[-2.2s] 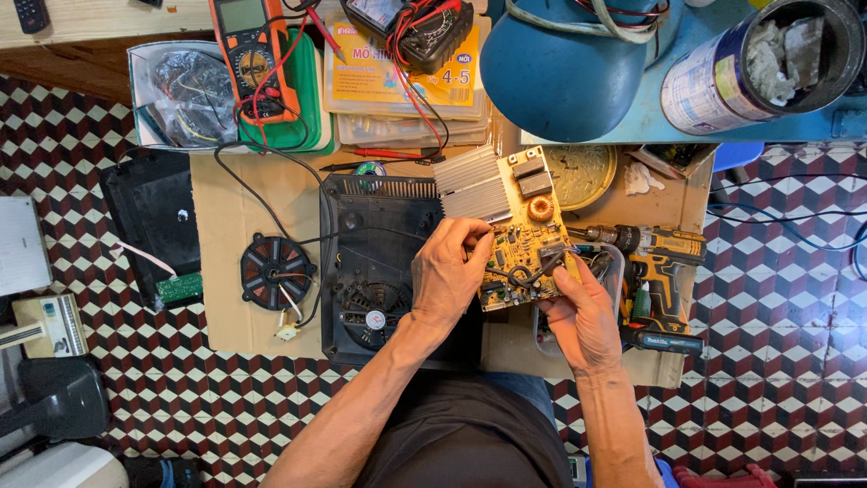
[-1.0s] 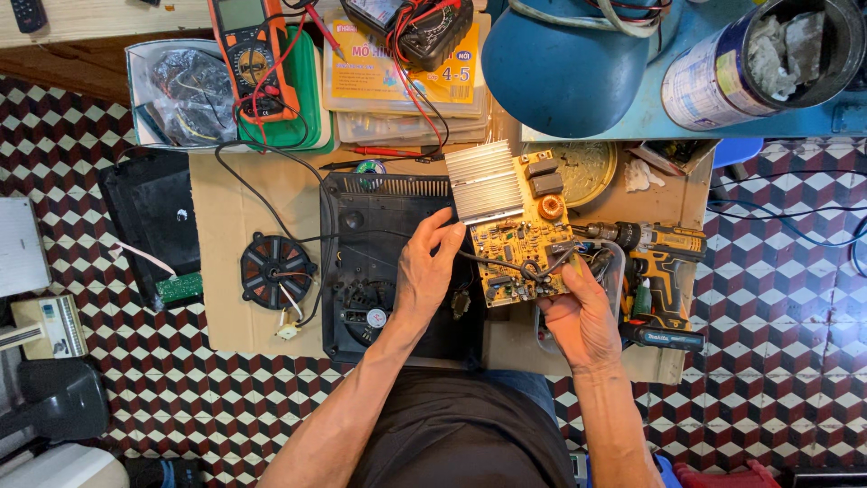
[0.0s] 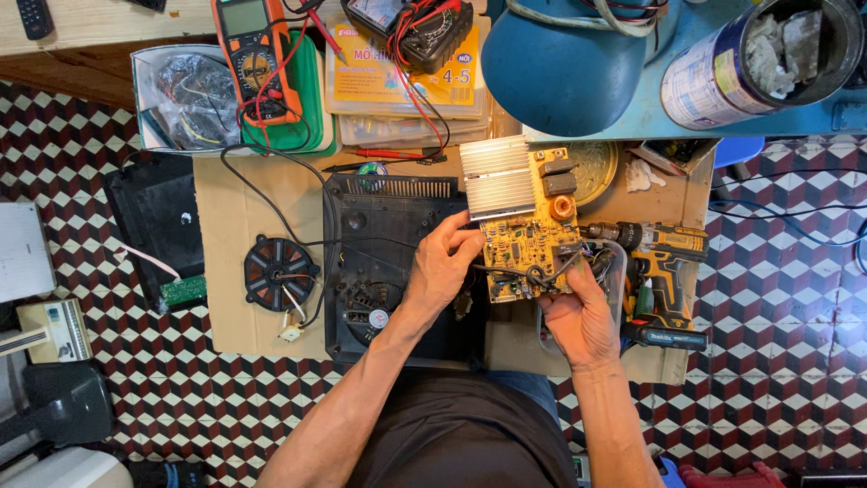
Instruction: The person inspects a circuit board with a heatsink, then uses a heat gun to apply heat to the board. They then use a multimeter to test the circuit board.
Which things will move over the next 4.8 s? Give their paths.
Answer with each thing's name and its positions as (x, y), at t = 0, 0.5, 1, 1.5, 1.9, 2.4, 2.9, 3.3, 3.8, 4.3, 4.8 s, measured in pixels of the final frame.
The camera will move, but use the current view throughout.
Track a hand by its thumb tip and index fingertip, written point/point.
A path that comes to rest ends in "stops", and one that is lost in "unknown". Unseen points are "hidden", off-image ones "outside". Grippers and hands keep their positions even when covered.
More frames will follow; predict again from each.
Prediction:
left hand: (480, 237)/(477, 211) (479, 239)/(475, 214) (477, 241)/(469, 210) (476, 255)/(483, 227) (479, 264)/(479, 228) (479, 258)/(483, 234) (478, 255)/(481, 232) (476, 255)/(476, 232) (472, 250)/(477, 236) (474, 247)/(475, 242) (475, 245)/(475, 245)
right hand: (575, 272)/(568, 241) (573, 272)/(567, 243) (572, 270)/(566, 240) (568, 270)/(562, 240) (562, 270)/(560, 241) (537, 268)/(546, 231) (540, 267)/(546, 232) (539, 266)/(544, 231) (558, 270)/(555, 240) stops

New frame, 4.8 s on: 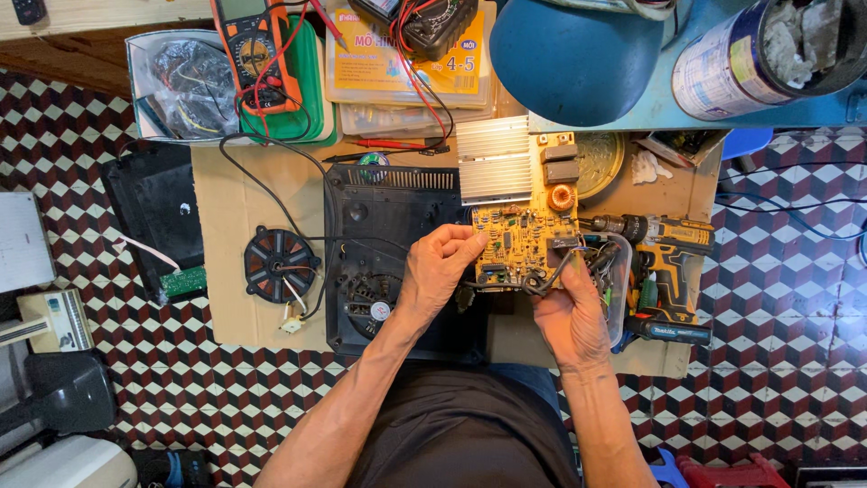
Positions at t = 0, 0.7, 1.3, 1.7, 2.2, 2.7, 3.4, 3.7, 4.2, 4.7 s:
circuit board with heatsink: (522, 206) (523, 208) (523, 206) (520, 209) (518, 211) (516, 210) (516, 212) (516, 211) (511, 212) (491, 234)
left hand: (482, 239)/(481, 238) (494, 248)/(481, 243) (492, 245)/(484, 239) (490, 249)/(482, 243) (489, 250)/(481, 244) (489, 248)/(480, 243) (491, 251)/(479, 246) (490, 249)/(478, 246) (484, 251)/(473, 248) (445, 223)/(442, 198)
right hand: (569, 267)/(563, 238) (569, 271)/(565, 242) (569, 268)/(565, 238) (566, 271)/(563, 242) (565, 272)/(560, 240) (564, 271)/(558, 239) (564, 271)/(559, 240) (564, 268)/(558, 237) (560, 269)/(552, 240) (507, 302)/(517, 263)

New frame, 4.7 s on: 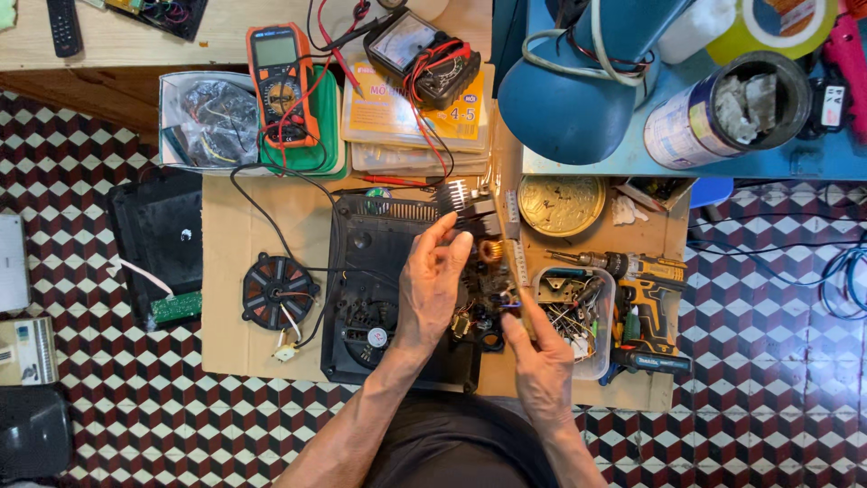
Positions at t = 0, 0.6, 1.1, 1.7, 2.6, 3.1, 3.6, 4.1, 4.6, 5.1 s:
circuit board with heatsink: (496, 255) (421, 294) (431, 301) (476, 290) (443, 321) (429, 346) (435, 359) stops
orange soldering gun: hidden outside outside outside (713, 255) (630, 211) (614, 215) (615, 216) (628, 208) (623, 209)
left hand: (459, 241)/(454, 222) (365, 266)/(391, 259) (382, 258)/(405, 252) (424, 256)/(445, 250) (393, 278)/(416, 278) (383, 295)/(411, 299) (396, 304)/(422, 311) (392, 305)/(416, 311) (392, 305)/(418, 313) (392, 307)/(422, 315)
right hand: (509, 318)/(518, 283) (425, 376)/(419, 334) (726, 333)/(770, 306) outside (648, 257)/(653, 251) (576, 216)/(588, 216) (570, 226)/(617, 197) (567, 225)/(605, 204) (571, 212)/(596, 196) (568, 212)/(588, 201)

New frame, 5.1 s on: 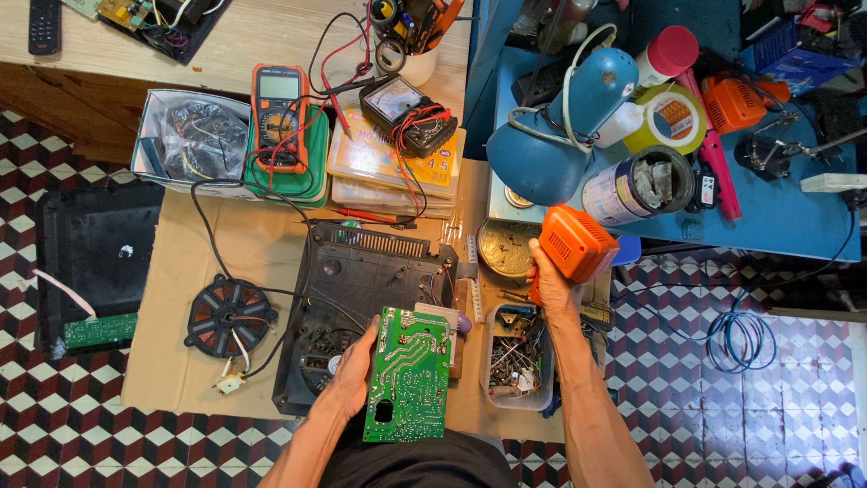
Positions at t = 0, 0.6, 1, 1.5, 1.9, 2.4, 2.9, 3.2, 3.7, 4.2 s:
orange soldering gun: (576, 244) (557, 360) (557, 374) (464, 388) (466, 386) stops
left hand: (375, 320)/(402, 330) (375, 322)/(404, 334) (365, 320)/(402, 337) (356, 328)/(393, 339) (364, 329)/(398, 341) (373, 325)/(407, 342) stops
right hand: (535, 243)/(549, 237) (549, 358)/(561, 342) (528, 389)/(536, 380) (443, 406)/(445, 393) (443, 406)/(445, 400) (444, 397)/(448, 387) stops

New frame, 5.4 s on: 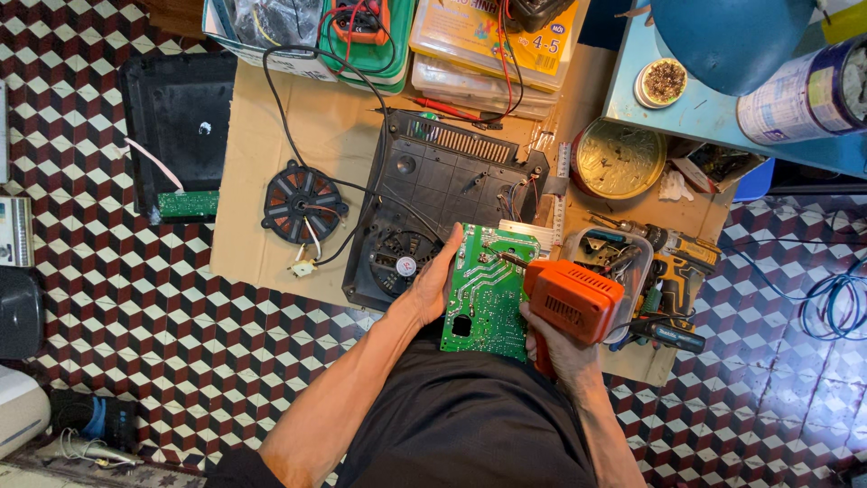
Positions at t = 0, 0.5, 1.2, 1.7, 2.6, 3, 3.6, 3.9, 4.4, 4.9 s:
circuit board with heatsink: (488, 290) (488, 290) (489, 290) (489, 290) (489, 290) (489, 290) (499, 293) (489, 281) (469, 260) (471, 258)
orange soldering gun: (573, 301) (573, 300) (576, 299) (575, 298) (576, 298) (577, 298) (581, 300) (566, 283) (540, 256) (543, 255)
left hand: (456, 227)/(490, 246) (456, 227)/(492, 248) (457, 226)/(494, 246) (457, 225)/(495, 244) (458, 225)/(495, 247) (455, 223)/(493, 246) (464, 233)/(496, 242) (450, 228)/(482, 238) (437, 211)/(469, 225) (440, 207)/(467, 219)
right hand: (527, 313)/(529, 309) (528, 313)/(528, 311) (528, 311)/(535, 297) (528, 310)/(530, 308) (528, 311)/(530, 312) (528, 310)/(531, 308) (534, 310)/(537, 306) (522, 297)/(525, 294) (503, 269)/(505, 269) (504, 267)/(506, 266)

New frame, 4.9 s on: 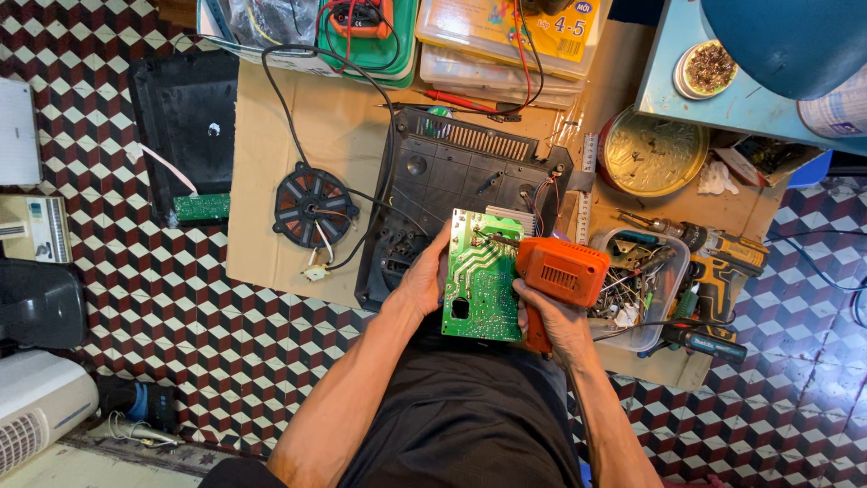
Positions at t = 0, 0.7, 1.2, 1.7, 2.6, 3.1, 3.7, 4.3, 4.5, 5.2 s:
circuit board with heatsink: (484, 275) (484, 273) (490, 279) (495, 283) (500, 289) (501, 291) (501, 293) (514, 302) (517, 302) (558, 305)
orange soldering gun: (562, 274) (590, 291) (681, 366) (703, 290) (701, 288) (656, 303) (655, 306) (675, 324) stops
left hand: (449, 221)/(479, 232) (446, 222)/(471, 235) (455, 225)/(478, 233) (460, 229)/(483, 238) (465, 235)/(486, 242) (464, 238)/(485, 244) (465, 241)/(486, 247) (474, 241)/(496, 249) (484, 242)/(506, 250) (520, 251)/(544, 248)
right hand: (519, 288)/(522, 285) (542, 298)/(548, 291) (656, 365)/(695, 368) (689, 318)/(738, 313) (715, 321)/(752, 290) (686, 324)/(698, 299) (683, 327)/(713, 290) (523, 318)/(564, 281) (511, 323)/(555, 280) (562, 331)/(564, 281)

